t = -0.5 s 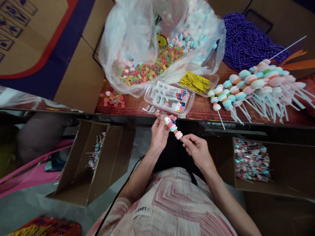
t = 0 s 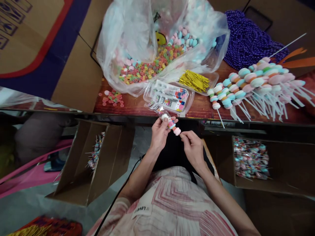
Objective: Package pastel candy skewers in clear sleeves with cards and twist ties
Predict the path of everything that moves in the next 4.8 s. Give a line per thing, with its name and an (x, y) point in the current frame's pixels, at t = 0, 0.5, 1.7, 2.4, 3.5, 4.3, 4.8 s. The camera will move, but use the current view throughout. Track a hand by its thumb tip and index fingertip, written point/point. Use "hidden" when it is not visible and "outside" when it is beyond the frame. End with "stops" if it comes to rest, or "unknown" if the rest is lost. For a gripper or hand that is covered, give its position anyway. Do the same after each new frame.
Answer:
pastel candy skewer with pink end: (173, 127) (171, 128) (170, 128) (165, 119) (159, 109) (157, 109) (156, 109)
clear printed sleeve: (160, 113) (158, 113) (162, 118) (164, 117) (160, 106) (157, 105) (156, 106)
left hand: (168, 117)/(169, 118) (167, 119)/(166, 117) (168, 120)/(168, 120) (170, 124)/(174, 124) (160, 118)/(159, 120) (157, 119)/(154, 120) (158, 120)/(154, 120)
right hand: (182, 134)/(179, 138) (177, 138)/(177, 140) (177, 135)/(177, 139) (173, 137)/(172, 143) (207, 83)/(207, 83) (204, 80)/(202, 79) (207, 79)/(205, 78)

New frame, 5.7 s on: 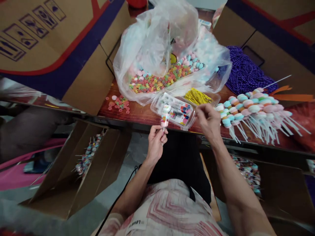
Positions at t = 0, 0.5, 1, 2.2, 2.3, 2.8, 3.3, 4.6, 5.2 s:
pastel candy skewer with pink end: (165, 119) (175, 125) (178, 129) (176, 129) (177, 133) (188, 136) hidden hidden hidden
clear printed sleeve: (165, 116) (176, 122) (180, 125) (177, 126) (177, 129) (187, 132) hidden hidden hidden
gold twist tie: hidden (169, 133) (174, 141) (175, 144) (178, 147) (192, 157) hidden hidden hidden
clear printed sleeve: hidden hidden hidden hidden hidden hidden hidden (175, 130) (177, 136)
left hand: (166, 130)/(161, 130) (173, 134)/(170, 135) (175, 138)/(171, 140) (176, 137)/(178, 138) (171, 135)/(182, 140) (194, 151)/(196, 151) (182, 121)/(180, 116) (180, 134)/(179, 134) (178, 133)/(174, 134)
right hand: (197, 111)/(194, 113) (176, 136)/(176, 139) (174, 140)/(176, 142) (179, 142)/(176, 145) (183, 144)/(181, 148) (199, 156)/(192, 157) (242, 165)/(243, 168) (189, 137)/(189, 142) (192, 141)/(192, 150)

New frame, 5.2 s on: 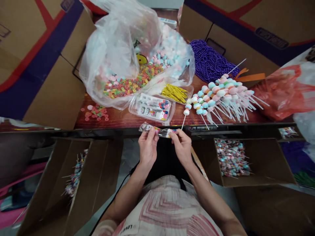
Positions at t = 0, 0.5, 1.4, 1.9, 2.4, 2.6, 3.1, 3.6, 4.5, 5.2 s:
clear printed sleeve: (157, 130) (164, 128) (152, 123) (149, 124) (150, 126) (152, 126) (148, 126) (146, 124) stops
pastel candy skewer with blue end: (197, 106) (197, 106) (194, 110) (176, 129) (170, 133) (169, 132) (165, 134) (163, 135) (160, 136) (159, 135)
left hand: (156, 128)/(154, 130) (161, 124)/(159, 126) (145, 119)/(146, 122) (143, 119)/(144, 124) (147, 121)/(147, 125) (148, 122)/(148, 127) (150, 124)/(153, 125) (153, 127)/(154, 125) (152, 127)/(153, 126) (155, 128)/(156, 128)
right hand: (171, 132)/(173, 141) (179, 129)/(181, 140) (201, 121)/(198, 121) (189, 135)/(186, 135) (183, 138)/(180, 139) (181, 138)/(179, 140) (177, 139)/(175, 141) (174, 141)/(173, 146) (168, 142)/(169, 147) (166, 142)/(166, 146)

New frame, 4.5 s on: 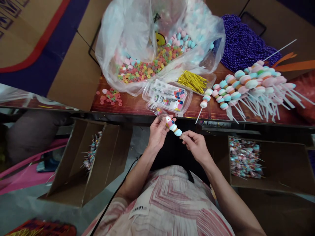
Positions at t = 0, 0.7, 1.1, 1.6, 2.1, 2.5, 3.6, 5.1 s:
left hand: (167, 118)/(167, 116) (169, 119)/(170, 119) (166, 117)/(168, 118) (165, 116)/(167, 118) (164, 116)/(163, 116) (167, 119)/(167, 119) (170, 122)/(170, 123) (168, 121)/(168, 122)
right hand: (182, 135)/(181, 140) (179, 134)/(178, 139) (178, 135)/(175, 123) (178, 133)/(172, 125) (177, 134)/(175, 123) (177, 135)/(171, 127) (180, 136)/(173, 127) (175, 139)/(171, 128)

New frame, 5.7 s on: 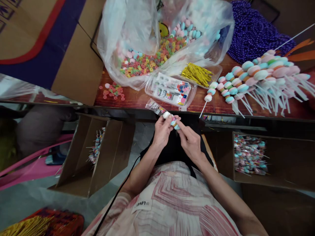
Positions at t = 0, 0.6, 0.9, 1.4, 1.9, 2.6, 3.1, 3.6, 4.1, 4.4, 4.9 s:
pastel candy skewer with blue end: (172, 122) (171, 123) (171, 122) (168, 121) (169, 120) (169, 121) (166, 118) (163, 114) (160, 113) (157, 110) (156, 110)
left hand: (173, 115)/(172, 116) (173, 116)/(172, 118) (171, 115)/(172, 116) (169, 115)/(174, 117) (171, 117)/(177, 120) (159, 109)/(164, 112) (166, 115)/(170, 116) (170, 116)/(171, 117) (168, 115)/(169, 114) (165, 114)/(168, 114) (166, 119)/(170, 117)
right hand: (180, 131)/(174, 121) (177, 130)/(172, 121) (177, 131)/(173, 122) (173, 130)/(171, 120) (175, 128)/(172, 120) (177, 128)/(173, 120) (173, 126)/(173, 128) (171, 123)/(172, 129) (171, 128)/(168, 128) (170, 128)/(167, 128) (168, 128)/(168, 134)

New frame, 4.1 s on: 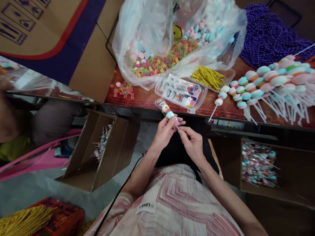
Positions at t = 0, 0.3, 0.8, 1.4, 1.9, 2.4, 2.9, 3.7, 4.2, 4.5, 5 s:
clear printed sleeve: (167, 112) (165, 109) (165, 111) (161, 109) (159, 99) (167, 96) (171, 97) (187, 105) (183, 103) (187, 105) (192, 114)
pastel candy skewer with blue end: (169, 114) (166, 111) (165, 111) (161, 109) (160, 101) (167, 99) (171, 100) (185, 108) (182, 107) (185, 109) (191, 116)
gold twist tie: hidden hidden hidden hidden hidden hidden hidden (180, 117) (183, 120) (179, 116) (185, 129)
left hand: (177, 117)/(177, 116) (174, 116)/(177, 115) (175, 121)/(179, 119) (172, 117)/(176, 116) (163, 106)/(168, 104) (168, 105)/(167, 109) (171, 108)/(169, 110) (181, 116)/(179, 119) (180, 114)/(176, 118) (184, 116)/(178, 120) (188, 125)/(185, 127)
right hand: (179, 130)/(176, 130) (178, 130)/(174, 130) (176, 130)/(176, 136) (173, 125)/(173, 129) (195, 92)/(193, 98) (218, 77)/(216, 76) (216, 75)/(213, 70) (183, 118)/(183, 117) (187, 122)/(186, 124) (184, 120)/(184, 124) (185, 126)/(189, 128)

